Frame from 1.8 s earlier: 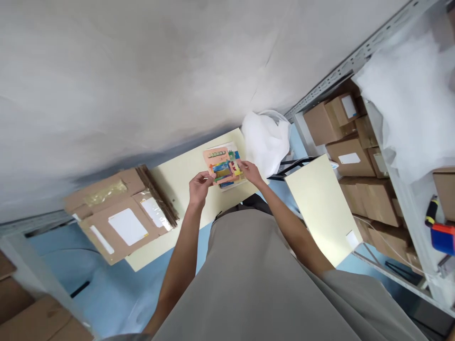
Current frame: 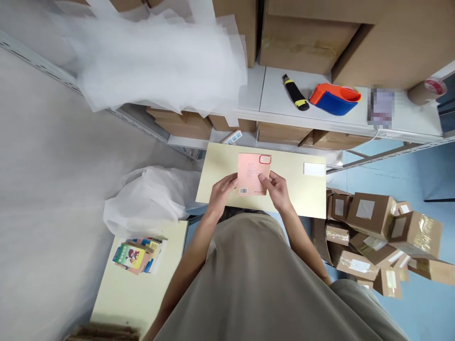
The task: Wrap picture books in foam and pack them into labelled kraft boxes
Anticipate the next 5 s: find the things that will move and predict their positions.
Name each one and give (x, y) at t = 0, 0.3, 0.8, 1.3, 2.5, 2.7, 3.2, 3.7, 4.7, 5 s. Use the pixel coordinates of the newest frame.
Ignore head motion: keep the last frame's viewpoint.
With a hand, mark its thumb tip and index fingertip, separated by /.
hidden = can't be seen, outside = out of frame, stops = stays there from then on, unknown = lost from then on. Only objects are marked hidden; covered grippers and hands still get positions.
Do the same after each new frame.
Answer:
small pink picture book: (254, 174) (253, 178) (251, 168) (253, 179) (244, 184) (238, 183) (238, 186) (242, 179) (225, 171) (227, 166)
left hand: (240, 179)/(241, 175) (242, 181)/(242, 182) (256, 185)/(256, 179) (240, 180)/(239, 174) (219, 198)/(217, 193) (218, 200)/(217, 199) (214, 199)/(217, 188) (219, 183)/(221, 185) (206, 166)/(207, 163) (204, 166)/(210, 160)
right hand: (260, 175)/(256, 176) (260, 178)/(254, 178) (248, 181)/(249, 175) (264, 182)/(257, 180) (247, 194)/(248, 183) (245, 193)/(249, 186) (244, 194)/(241, 184) (246, 182)/(245, 187) (221, 171)/(221, 167) (221, 165)/(218, 164)

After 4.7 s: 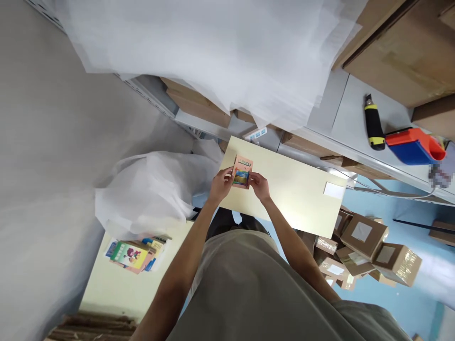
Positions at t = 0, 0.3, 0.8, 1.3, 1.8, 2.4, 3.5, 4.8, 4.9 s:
small pink picture book: (242, 171) (241, 163) (236, 161) (237, 159) (237, 159) (237, 159) (237, 159) (239, 162) (239, 163)
white foam sheet: hidden hidden hidden (196, 25) (193, 31) (284, 181) (283, 200) (279, 195) (279, 195)
left hand: (236, 175)/(235, 169) (225, 166)/(232, 160) (218, 136)/(222, 134) (222, 57)/(222, 48) (234, 100)/(244, 105) (284, 198)/(287, 179) (267, 202)/(272, 189) (233, 162)/(232, 165) (235, 162)/(233, 166)
right hand: (249, 181)/(248, 175) (245, 169)/(241, 166) (236, 154)/(235, 153) (211, 119)/(212, 120) (263, 143)/(250, 139) (303, 188)/(297, 192) (277, 206)/(285, 193) (243, 176)/(242, 178) (244, 176)/(242, 179)

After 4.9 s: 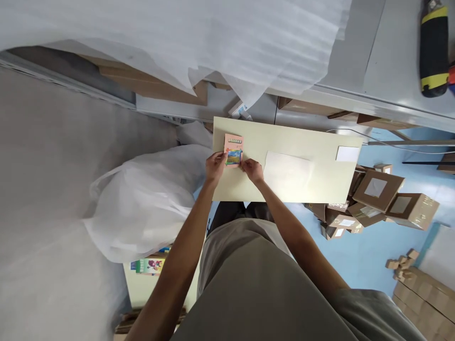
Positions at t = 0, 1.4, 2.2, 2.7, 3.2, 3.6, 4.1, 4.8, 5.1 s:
small pink picture book: (233, 150) (298, 175) (291, 173) stops
white foam sheet: (288, 175) (284, 173) (289, 175) (292, 171) stops
left hand: (227, 151)/(227, 155) (272, 173)/(269, 167) (280, 177)/(276, 180) (294, 177)/(294, 172) (292, 180)/(293, 168) (291, 181)/(293, 172) (290, 179)/(292, 171) (297, 179)/(293, 172) (287, 178)/(285, 178)
right hand: (242, 163)/(242, 166) (301, 177)/(300, 175) (294, 175)/(293, 173) (307, 173)/(306, 172) (301, 171)/(300, 172) (297, 173)/(296, 169) (295, 168)/(291, 168) (293, 162)/(295, 165) (298, 165)/(298, 168)

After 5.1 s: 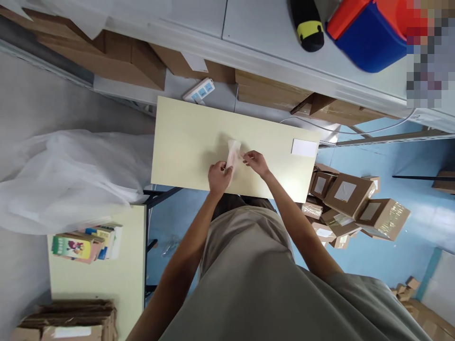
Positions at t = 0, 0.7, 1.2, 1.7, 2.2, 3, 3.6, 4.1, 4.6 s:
small pink picture book: (232, 158) (183, 146) (172, 128) stops
white foam sheet: (232, 156) (185, 146) (174, 129) stops
kraft box with white labels: (68, 334) (68, 334) (68, 334) (68, 334) (68, 334) (68, 334) outside outside (92, 331)
left hand: (231, 167)/(228, 167) (174, 152)/(173, 151) (163, 140)/(166, 133) (154, 154)/(156, 148) (116, 259)/(124, 257) outside outside outside outside
right hand: (240, 153)/(244, 158) (193, 155)/(197, 153) (184, 137)/(186, 135) (170, 137)/(176, 135) (148, 230)/(158, 219) outside outside outside outside/(130, 319)

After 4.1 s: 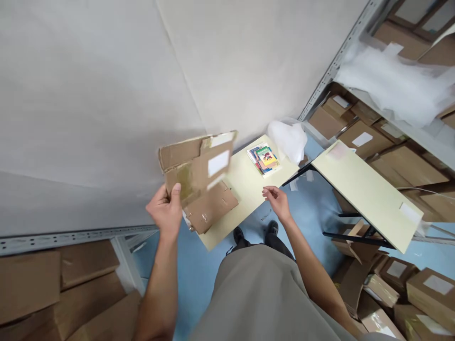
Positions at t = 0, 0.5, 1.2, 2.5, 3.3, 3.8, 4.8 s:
kraft box with white labels: (199, 168) (307, 178) (379, 183) (389, 175) (388, 175) (383, 177) (384, 175)
left hand: (180, 184)/(180, 186) (300, 169)/(288, 169) (367, 165)/(361, 164) (385, 167)/(375, 167) (378, 172)/(377, 175) (373, 166)/(371, 162) (372, 163)/(373, 163)
right hand: (263, 188)/(263, 189) (347, 187)/(339, 184) (412, 198)/(403, 201) (410, 178)/(409, 175) (414, 172)/(408, 176) (403, 183)/(400, 182) (409, 182)/(400, 181)

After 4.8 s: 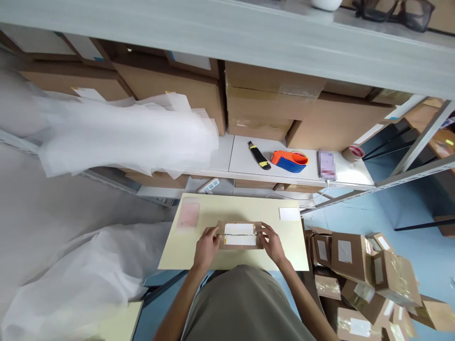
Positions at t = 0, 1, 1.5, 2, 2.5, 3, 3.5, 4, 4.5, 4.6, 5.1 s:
orange and blue tape dispenser: (289, 162) (286, 160) (285, 177) (253, 226) (240, 241) (235, 248) (248, 250) (237, 231) (230, 231) (230, 232) (253, 234)
left hand: (218, 235)/(221, 229) (274, 192)/(278, 185) (266, 215)/(268, 210) (240, 249)/(240, 245) (209, 236)/(219, 227) (213, 235)/(216, 237) (211, 231)/(214, 235) (225, 223)/(225, 230) (224, 230)/(223, 222) (223, 233)/(223, 219) (230, 238)/(232, 224)
right hand: (259, 233)/(255, 232) (288, 165)/(294, 156) (283, 188)/(286, 183) (243, 242)/(246, 232) (228, 256)/(238, 244) (221, 257)/(236, 252) (229, 253)/(252, 256) (216, 232)/(239, 239) (206, 234)/(232, 239) (206, 234)/(232, 239) (236, 239)/(255, 241)

